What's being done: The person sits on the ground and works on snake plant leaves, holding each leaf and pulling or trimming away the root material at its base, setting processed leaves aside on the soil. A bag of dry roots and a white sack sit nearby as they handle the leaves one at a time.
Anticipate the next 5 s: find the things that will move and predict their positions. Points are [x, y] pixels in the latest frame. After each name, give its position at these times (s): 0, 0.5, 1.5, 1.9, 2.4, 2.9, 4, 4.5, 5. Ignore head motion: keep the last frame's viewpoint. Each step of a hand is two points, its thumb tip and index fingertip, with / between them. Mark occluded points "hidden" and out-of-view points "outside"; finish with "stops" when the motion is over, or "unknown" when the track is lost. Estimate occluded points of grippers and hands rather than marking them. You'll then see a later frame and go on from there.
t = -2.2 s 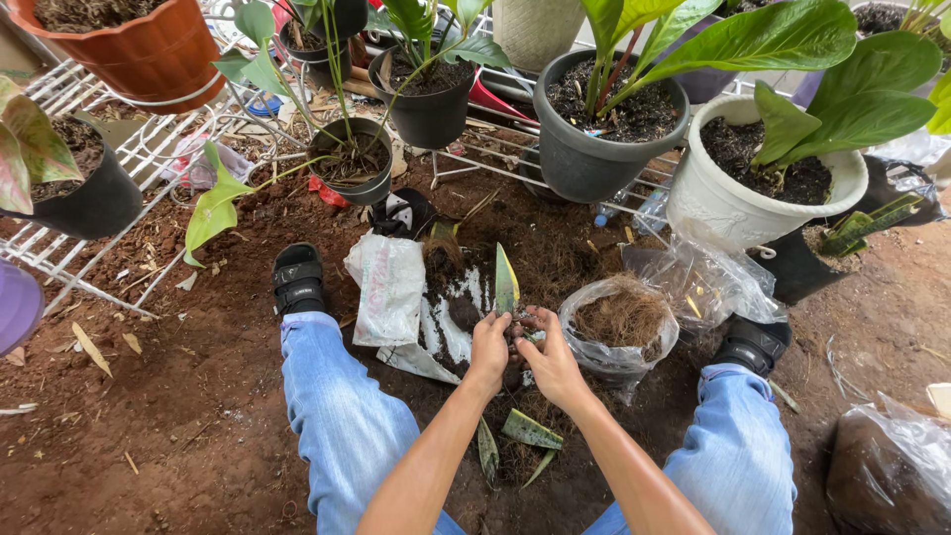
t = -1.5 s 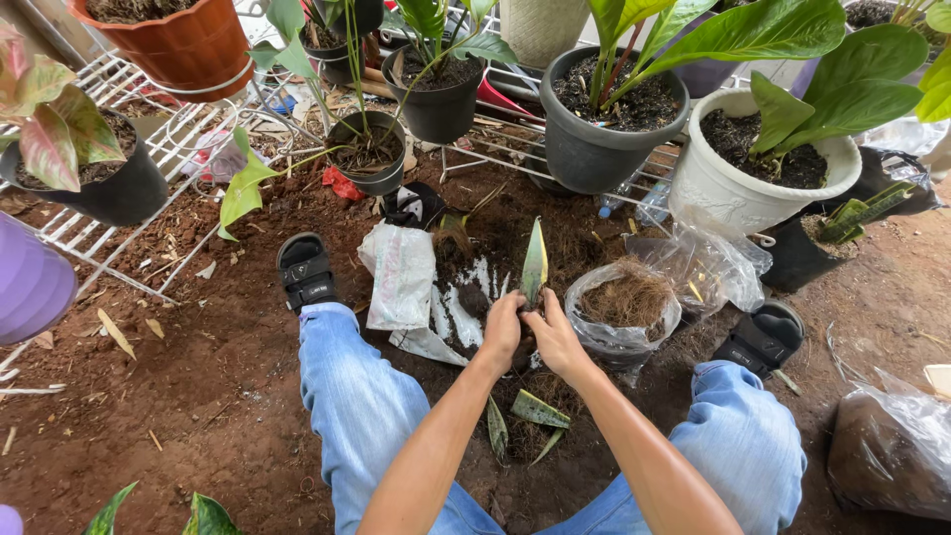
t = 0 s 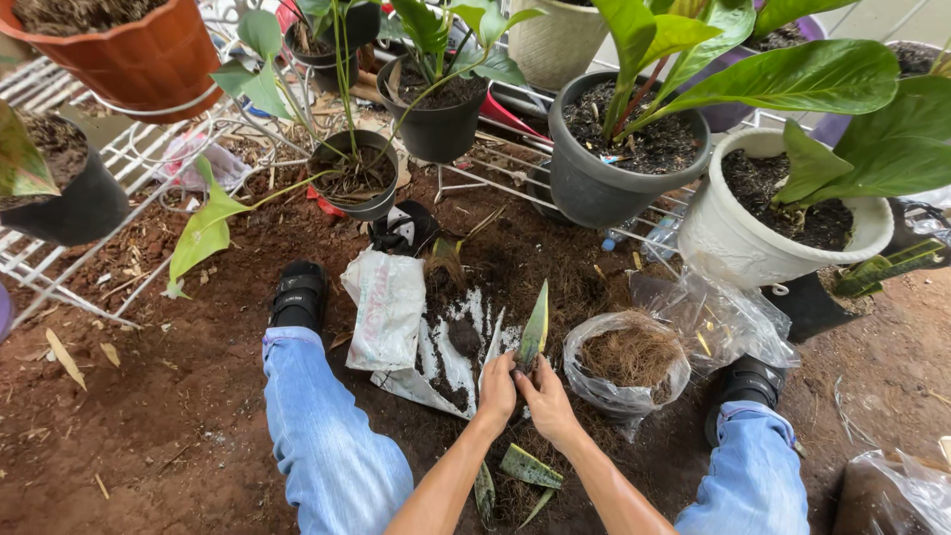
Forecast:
yellow-edged snake plant leaf with soil at its base: [532, 334] [526, 331] [544, 332] [593, 318] [569, 324] [598, 326] [570, 330] [537, 352] [470, 368]
left hand: [510, 349]/[531, 349] [502, 352]/[511, 347] [514, 358]/[518, 353] [493, 354]/[503, 356] [502, 354]/[524, 365] [551, 382]/[552, 401] [531, 381]/[518, 368] [525, 407]/[521, 392] [471, 408]/[463, 398]
right hand: [517, 375]/[518, 355] [515, 374]/[521, 357] [525, 355]/[511, 373] [566, 334]/[564, 359] [539, 346]/[542, 363] [568, 337]/[564, 356] [548, 354]/[536, 363] [521, 382]/[504, 375] [526, 414]/[538, 388]

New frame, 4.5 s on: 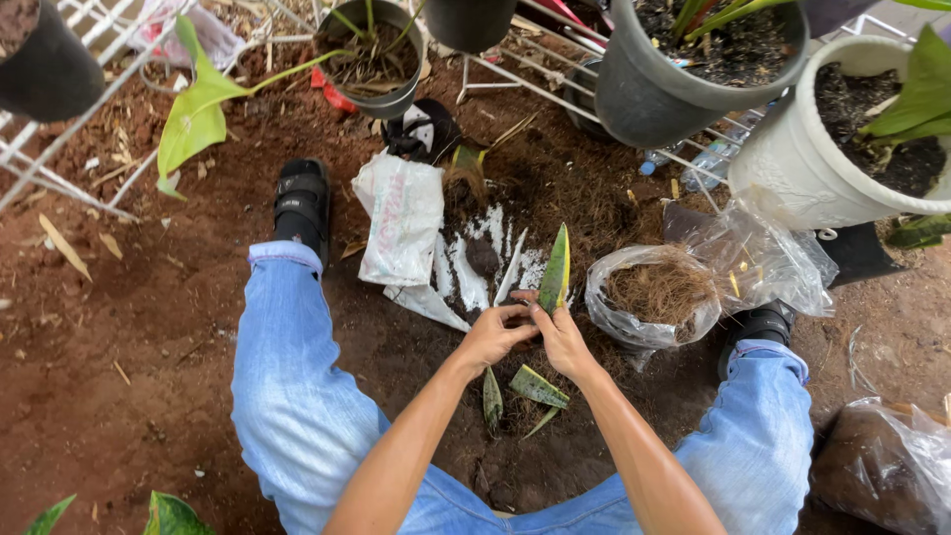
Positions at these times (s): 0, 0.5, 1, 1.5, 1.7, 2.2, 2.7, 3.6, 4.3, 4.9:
yellow-edged snake plant leaf with soil at its base: [554, 276] [482, 286] [479, 302] [481, 298] [485, 290] [510, 279] [506, 221] [528, 245] [539, 254] [540, 254]
clump of dark soil: hidden hidden hidden [523, 334] [525, 327] [536, 300] [550, 268] [583, 304] [561, 306] [556, 313]
left hand: [535, 329]/[532, 314] [481, 325]/[473, 314] [477, 342]/[465, 329] [481, 335]/[468, 323] [487, 329]/[477, 320] [511, 312]/[501, 301] [506, 267]/[497, 257] [530, 298]/[526, 286] [536, 306]/[532, 293] [535, 306]/[529, 290]
right hand: [535, 305]/[518, 297] [535, 334]/[548, 310] [511, 346]/[527, 312] [517, 340]/[525, 320] [514, 337]/[524, 321] [513, 365]/[512, 336] [540, 273]/[547, 274] [575, 306]/[572, 307] [547, 311]/[557, 304] [547, 320]/[552, 312]

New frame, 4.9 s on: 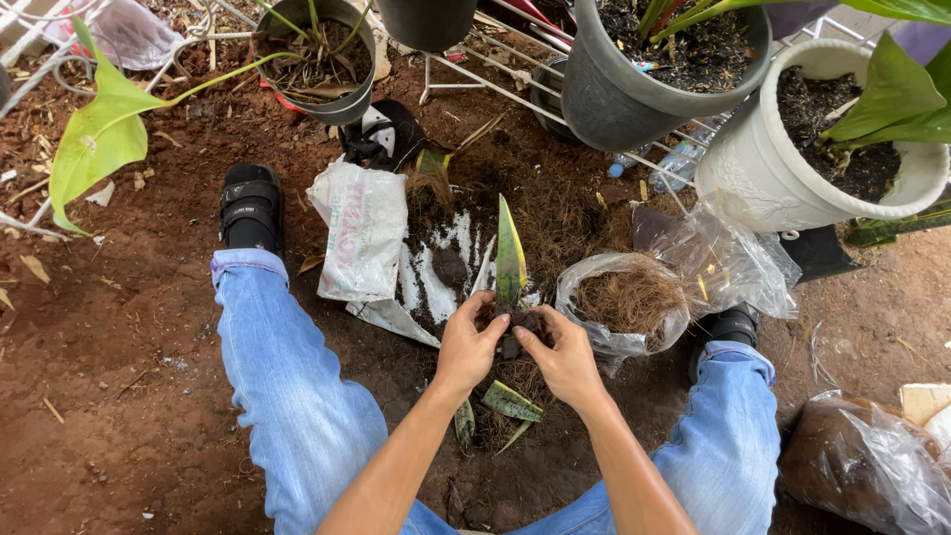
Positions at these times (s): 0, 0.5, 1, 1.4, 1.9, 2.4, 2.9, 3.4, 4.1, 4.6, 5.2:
yellow-edged snake plant leaf with soil at its base: [510, 262] [491, 264] [488, 266] [499, 266] [513, 264] [505, 261] [499, 263] [502, 263] [507, 256] [509, 256] [522, 266]
right hand: [518, 330]/[523, 321] [513, 322]/[526, 314] [510, 324]/[519, 313] [510, 324]/[520, 317] [519, 323]/[528, 313] [510, 328]/[519, 317] [509, 326]/[524, 323] [509, 336]/[521, 328] [513, 325]/[516, 326] [514, 321]/[520, 324] [514, 318]/[526, 299]

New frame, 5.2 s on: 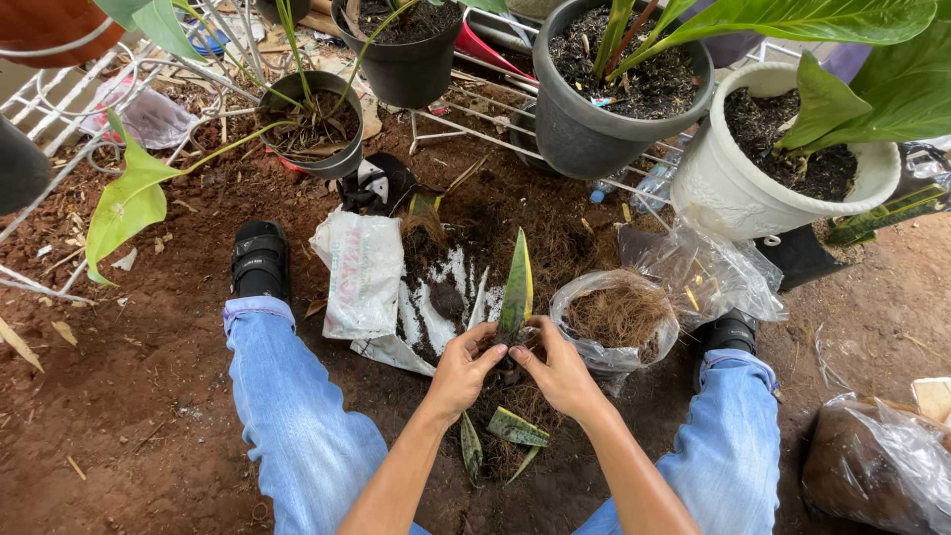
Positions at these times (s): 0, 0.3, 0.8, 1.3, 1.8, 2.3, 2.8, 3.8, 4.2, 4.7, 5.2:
right hand: [511, 344]/[523, 325] [508, 349]/[507, 332] [510, 352]/[507, 338] [508, 355]/[504, 342] [505, 359]/[508, 346] [506, 360]/[507, 342] [507, 361]/[511, 346] [511, 352]/[515, 348] [519, 344]/[521, 353] [529, 335]/[520, 343] [525, 336]/[522, 340]

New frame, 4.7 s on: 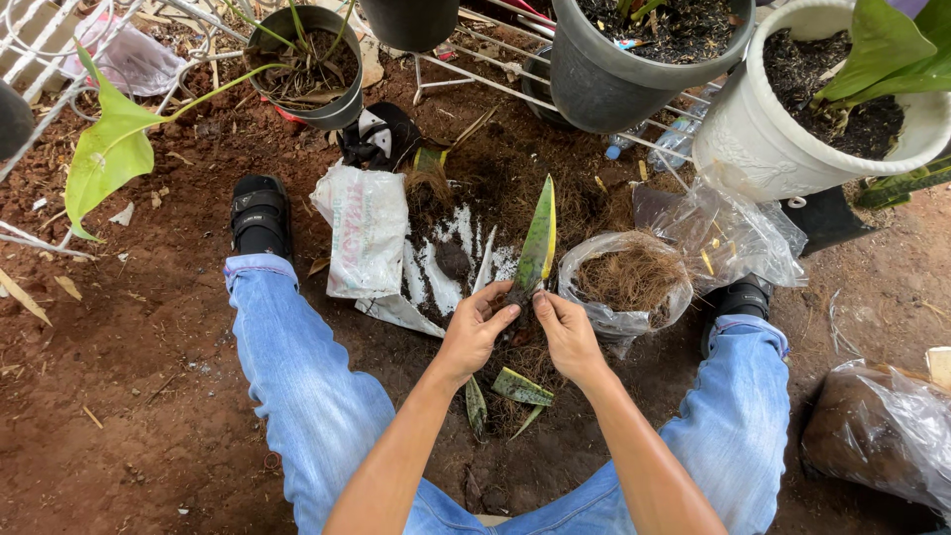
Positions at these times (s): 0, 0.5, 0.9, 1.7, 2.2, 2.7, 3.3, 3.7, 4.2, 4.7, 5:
yellow-edged snake plant leaf with soil at its base: [536, 245] [543, 252] [546, 255] [547, 262] [557, 274] [599, 269] [611, 269] [570, 248] [593, 246] [560, 251] [572, 254]
left hand: [519, 308]/[517, 284] [524, 313]/[520, 294] [526, 316]/[523, 294] [521, 318]/[519, 295] [534, 329]/[539, 309] [527, 304]/[518, 305] [517, 305]/[522, 310] [509, 301]/[517, 308] stops
right hand: [537, 297]/[527, 304] [533, 298]/[529, 302] [540, 293]/[536, 291] [528, 302]/[531, 313] [526, 304]/[517, 284] [553, 285]/[539, 292] [562, 280]/[565, 307] [547, 286]/[545, 282] [559, 282]/[555, 290] [537, 300]/[527, 297] [538, 296]/[534, 291]

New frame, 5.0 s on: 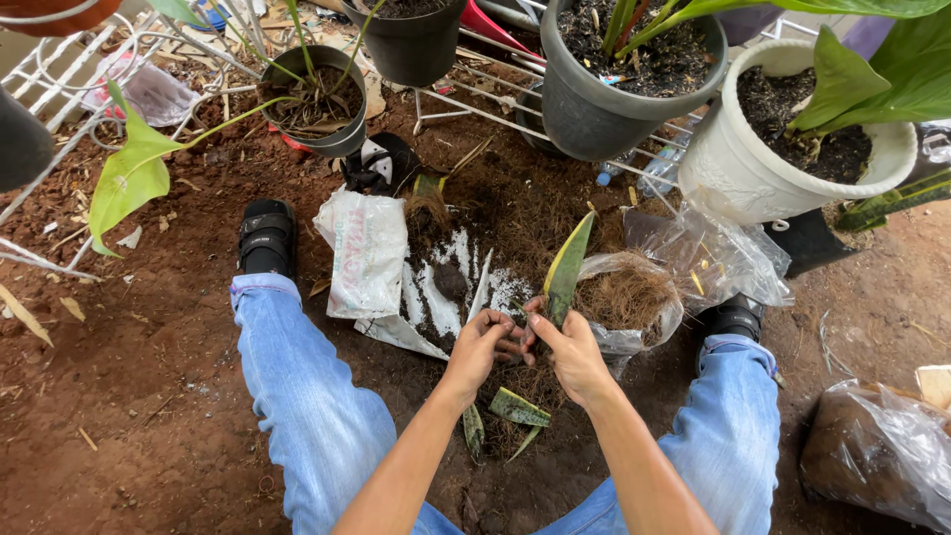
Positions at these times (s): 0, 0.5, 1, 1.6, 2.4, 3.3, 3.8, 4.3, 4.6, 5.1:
yellow-edged snake plant leaf with soil at its base: [566, 275] [578, 269] [583, 271] [580, 274] [580, 272] [570, 276] [582, 280] [590, 289] [572, 299] [586, 295]
right hand: [533, 316]/[529, 312] [547, 310]/[538, 304] [552, 307]/[552, 315] [553, 316]/[548, 296] [549, 328]/[546, 296] [552, 325]/[533, 302] [553, 309]/[562, 339] [559, 309]/[565, 337] [541, 321]/[540, 335] [546, 318]/[546, 331]

